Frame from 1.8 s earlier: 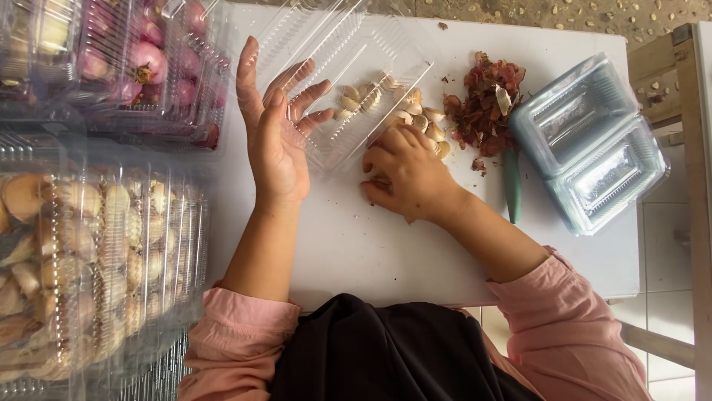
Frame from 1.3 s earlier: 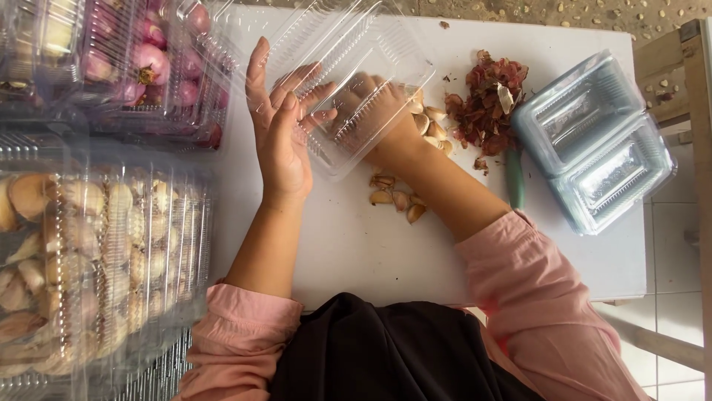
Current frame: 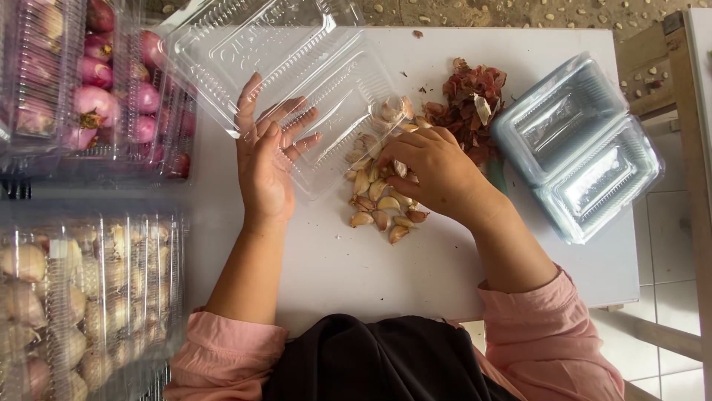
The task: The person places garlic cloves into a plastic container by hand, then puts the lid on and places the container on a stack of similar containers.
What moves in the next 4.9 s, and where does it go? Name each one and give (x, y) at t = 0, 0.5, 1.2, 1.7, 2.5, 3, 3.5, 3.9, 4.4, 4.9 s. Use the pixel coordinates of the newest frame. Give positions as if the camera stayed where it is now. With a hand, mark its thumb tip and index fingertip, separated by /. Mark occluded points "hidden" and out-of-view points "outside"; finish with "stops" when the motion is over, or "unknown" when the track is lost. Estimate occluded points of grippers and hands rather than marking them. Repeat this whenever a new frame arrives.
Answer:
clear plastic clamshell container: (298, 78) (310, 76) (331, 89) (290, 92) (293, 91) (339, 98) (353, 107) (328, 96) (305, 88) (315, 92)
golden-brown garlic clove: hidden (324, 165) (324, 175) (310, 168) (307, 167) (341, 183) (351, 188) (338, 177) (325, 168) (329, 172)
large cream garlic clove: hidden hidden hidden hidden hidden (339, 156) (334, 168) (319, 157) (304, 150) (309, 154)
left hand: (274, 124)/(251, 80) (285, 138)/(255, 86) (274, 131)/(270, 92) (239, 126)/(247, 91) (235, 131)/(234, 93) (292, 140)/(291, 99) (324, 162)/(307, 100) (305, 150)/(277, 95) (284, 145)/(254, 90) (291, 143)/(266, 92)
right hand: (388, 183)/(387, 162) (324, 177)/(323, 148) (330, 176)/(326, 170) (392, 196)/(350, 182) (366, 195)/(367, 188) (339, 170)/(345, 146) (349, 163)/(338, 153) (358, 172)/(348, 167) (403, 187)/(370, 192) (403, 227)/(391, 215)

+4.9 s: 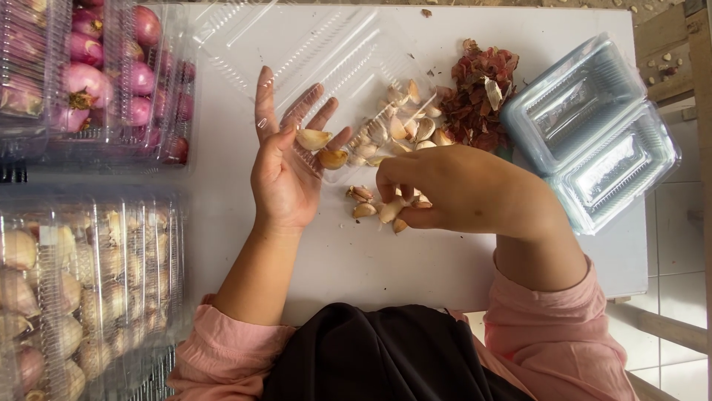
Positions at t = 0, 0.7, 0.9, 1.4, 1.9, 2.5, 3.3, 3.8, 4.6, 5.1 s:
clear plastic clamshell container: (319, 72) (366, 97) (368, 95) (364, 94) (317, 77) (316, 75) (353, 92) (316, 78) (306, 77) (351, 96)
golden-brown garlic clove: (333, 158) (351, 180) (352, 181) (350, 180) (328, 164) (327, 164) (345, 178) (326, 163) (322, 160) (339, 178)
large cream garlic clove: (313, 139) (340, 157) (341, 159) (339, 157) (310, 144) (308, 143) (331, 154) (309, 144) (302, 141) (326, 154)
yellow-tan garlic clove: (392, 209) (354, 149) (353, 148) (354, 147) (329, 127) (327, 127) (351, 146) (327, 128) (321, 127) (348, 146)
tan garlic clove: hidden hidden hidden hidden hidden (365, 223) (370, 165) (349, 144) (342, 144) (365, 168)
left hand: (294, 126)/(268, 73) (324, 134)/(316, 83) (328, 135)/(319, 85) (325, 133)/(317, 84) (285, 128)/(269, 78) (284, 127)/(268, 77) (315, 132)/(309, 85) (287, 126)/(267, 78) (269, 121)/(270, 95) (302, 128)/(310, 102)
right hand: (410, 216)/(396, 204) (364, 152)/(347, 141) (365, 154)/(352, 141) (372, 151)/(347, 141) (367, 197)/(365, 200) (377, 225)/(365, 223) (376, 165)/(367, 154) (416, 148)/(416, 144) (407, 188)/(409, 186) (384, 130)/(390, 109)

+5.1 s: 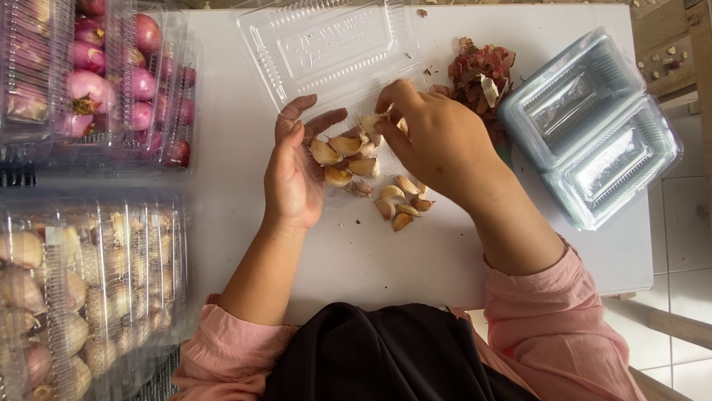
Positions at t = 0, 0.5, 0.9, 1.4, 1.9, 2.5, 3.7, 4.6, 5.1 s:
clear plastic clamshell container: (347, 95) (347, 95) (339, 91) (299, 73) (302, 75) (316, 80) (324, 85) (315, 79) (331, 89)
golden-brown garlic clove: (337, 176) (338, 176) (334, 171) (313, 155) (315, 158) (324, 163) (326, 164) (320, 162) (330, 168)
large cream garlic clove: (324, 153) (325, 153) (320, 149) (292, 136) (297, 138) (308, 142) (311, 144) (304, 141) (315, 146)
yellow-tan garlic clove: (345, 145) (346, 145) (340, 141) (312, 122) (315, 124) (326, 131) (331, 134) (323, 130) (336, 138)
tan garlic clove: (363, 166) (364, 166) (359, 160) (334, 137) (337, 139) (346, 147) (348, 151) (343, 145) (354, 155)
pale curved garlic clove: (378, 120) (374, 126) (367, 124) (335, 99) (339, 103) (353, 112) (356, 118) (349, 112) (362, 123)
beige garlic clove: hidden hidden hidden hidden hidden (399, 146) (374, 134) (367, 127) (380, 140)
plump ivory garlic clove: hidden hidden hidden hidden hidden hidden hidden (422, 180) (403, 125)
left hand: (299, 127)/(307, 102) (300, 130)/(310, 104) (292, 125)/(301, 99) (259, 116)/(265, 89) (264, 118)/(269, 90) (277, 118)/(287, 94) (277, 116)/(290, 99) (268, 117)/(280, 95) (287, 116)/(301, 97)
right hand: (380, 128)/(385, 107) (381, 138)/(386, 121) (373, 134)/(381, 115) (403, 202)/(394, 188) (405, 205)/(397, 212) (400, 163)/(396, 147) (403, 119)/(401, 114) (425, 202)/(419, 179) (412, 136)/(389, 121)

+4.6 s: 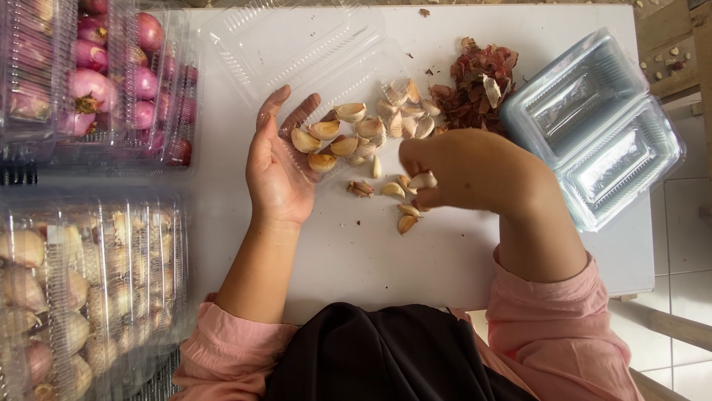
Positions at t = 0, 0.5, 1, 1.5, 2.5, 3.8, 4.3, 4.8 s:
clear plastic clamshell container: (316, 80) (332, 90) (338, 94) (340, 94) (340, 92) (312, 82) stops
golden-brown garlic clove: (322, 163) (331, 169) (333, 171) (333, 171) (333, 172) (319, 162) stops
large cream garlic clove: (305, 141) (316, 146) (320, 148) (320, 148) (319, 149) (302, 141) stops
yellow-tan garlic clove: (324, 130) (337, 138) (340, 141) (340, 141) (340, 141) (321, 130) stops
tan garlic clove: (344, 146) (355, 155) (358, 160) (358, 160) (358, 160) (341, 146) stops
pale curved garlic clove: (350, 113) (363, 124) (368, 128) (368, 128) (368, 129) (347, 115) stops
beige garlic clove: (368, 128) (381, 141) (383, 146) (384, 146) (383, 146) (367, 129) stops
plump ivory garlic clove: (423, 180) (404, 126) (406, 100) (399, 100) (391, 111) (373, 99) stops
pinkish garlic clove: hidden (420, 163) (420, 163) (420, 163) (420, 163) (420, 163) (424, 158) (428, 151)
left hand: (269, 117)/(281, 96) (288, 116)/(303, 98) (293, 120)/(309, 99) (295, 120)/(311, 99) (293, 119)/(309, 100) (270, 114)/(284, 94) (263, 117)/(277, 96) (270, 115)/(283, 93)
right hand: (426, 203)/(420, 180) (413, 137)/(390, 122) (408, 109)/(400, 90) (403, 105)/(412, 85) (387, 107)/(389, 101) (452, 131)/(442, 128) (418, 173)/(423, 158) (422, 156)/(413, 151)

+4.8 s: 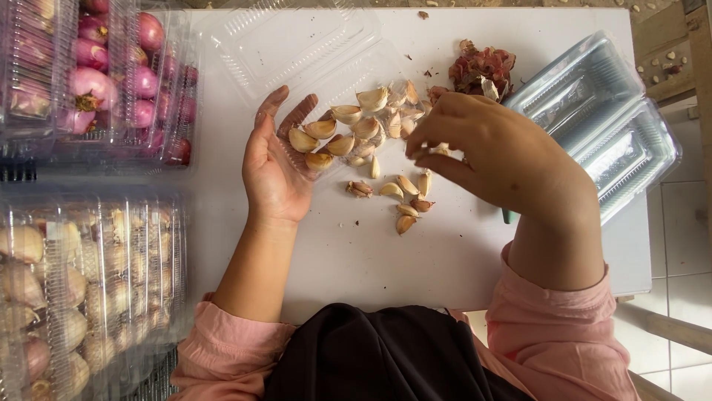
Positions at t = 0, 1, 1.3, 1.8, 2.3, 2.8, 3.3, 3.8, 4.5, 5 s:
clear plastic clamshell container: (311, 80) (317, 83) (319, 83) (321, 85) (306, 78) (310, 79) (335, 92) (319, 86) (298, 76) (341, 94)
golden-brown garlic clove: (318, 162) (322, 164) (322, 164) (323, 166) (314, 158) (316, 161) (327, 170) (320, 165) (309, 158) (335, 170)
large cream garlic clove: (301, 140) (306, 142) (306, 142) (308, 143) (297, 136) (300, 139) (314, 146) (305, 142) (291, 137) (320, 147)
yellow-tan garlic clove: (320, 129) (324, 131) (324, 132) (326, 133) (315, 125) (319, 128) (334, 138) (323, 133) (308, 123) (340, 141)
tan garlic clove: (340, 145) (344, 148) (345, 149) (346, 152) (335, 142) (339, 146) (352, 159) (344, 152) (330, 139) (358, 161)
pale curved garlic clove: (346, 114) (350, 117) (350, 117) (353, 121) (341, 110) (345, 114) (363, 129) (351, 121) (334, 107) (365, 130)
beige garlic clove: (365, 128) (369, 132) (369, 135) (370, 137) (358, 127) (361, 133) (376, 149) (366, 138) (354, 123) (381, 150)
plump ivory garlic clove: (373, 98) (377, 104) (378, 105) (380, 110) (367, 96) (372, 101) (388, 119) (378, 111) (360, 93) (361, 93)
pinkish garlic clove: (427, 150) (391, 120) (389, 122) (393, 127) (381, 112) (384, 117) (399, 139) (390, 127) (374, 107) (375, 107)
pointed cream garlic clove: hidden hidden hidden hidden hidden (411, 170) (385, 101) (371, 91) (349, 74) (387, 103)
small pale garlic clove: (375, 167) (375, 167) (375, 167) (375, 167) (375, 167) (375, 167) (375, 167) (375, 167) (378, 145) (380, 130)
left hand: (270, 114)/(283, 92) (274, 114)/(290, 95) (276, 116)/(290, 95) (278, 115)/(294, 95) (262, 111)/(278, 87) (267, 114)/(281, 92) (287, 115)/(306, 98) (273, 114)/(292, 93) (250, 111)/(265, 90) (289, 121)/(308, 100)
right hand: (420, 155)/(411, 150) (395, 120)/(402, 113) (403, 113)/(410, 114) (408, 110)/(405, 110) (420, 188)/(406, 170) (420, 175)/(405, 169) (399, 94)/(388, 100) (393, 100)/(388, 97) (385, 170)/(380, 164) (378, 141)/(387, 128)

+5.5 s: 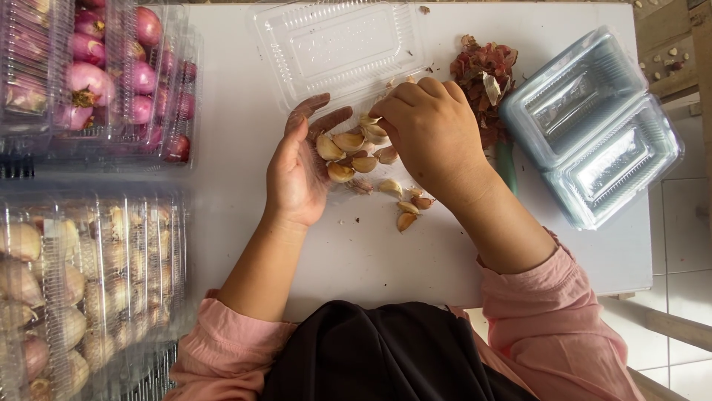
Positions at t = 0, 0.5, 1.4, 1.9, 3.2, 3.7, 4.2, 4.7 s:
clear plastic clamshell container: (354, 98) (304, 71) (366, 107) (355, 99) (295, 67) (310, 74) (334, 85) (333, 86)
golden-brown garlic clove: (340, 173) (314, 154) (349, 177) (342, 173) (307, 151) (318, 157) (330, 164) (330, 165)
large cream garlic clove: (328, 148) (296, 134) (339, 152) (330, 149) (288, 131) (301, 136) (314, 141) (315, 142)
yellow-tan garlic clove: (348, 141) (314, 119) (356, 148) (352, 145) (305, 117) (320, 125) (336, 133) (336, 134)
tan garlic clove: (364, 163) (336, 136) (372, 169) (367, 164) (328, 132) (341, 140) (354, 151) (355, 152)
pale curved garlic clove: (374, 134) (340, 103) (366, 123) (380, 135) (330, 98) (346, 109) (364, 121) (363, 122)
beige garlic clove: (386, 155) (359, 119) (379, 142) (390, 155) (350, 114) (363, 126) (378, 139) (378, 141)
plump ivory garlic clove: (364, 89) (365, 88) hidden hidden (356, 82) (374, 95) (391, 109) (392, 112)
pinkish garlic clove: (379, 103) (380, 103) hidden hidden (373, 95) (386, 111) (402, 126) (404, 128)
pointed cream garlic clove: (373, 84) (355, 68) hidden hidden (345, 61) (363, 75) (384, 89) (386, 91)
small pale garlic clove: (368, 119) (328, 87) (356, 109) (371, 121) (318, 82) (336, 92) (355, 103) (356, 104)
reddish-brown garlic clove: (360, 186) (357, 183) (359, 134) (348, 129) (295, 104) (312, 111) (329, 119) (330, 119)
left hand: (299, 122)/(318, 101) (255, 112)/(270, 88) (319, 121)/(340, 106) (309, 119)/(327, 102) (246, 106)/(262, 81) (266, 108)/(282, 86) (285, 112)/(303, 92) (284, 113)/(304, 92)
right hand: (381, 120)/(383, 114) (360, 192)/(365, 173) (361, 130)/(364, 125) (391, 113)/(370, 113) (368, 171)/(369, 169) (377, 187)/(359, 176) (418, 97)/(423, 88) (418, 97)/(425, 94)

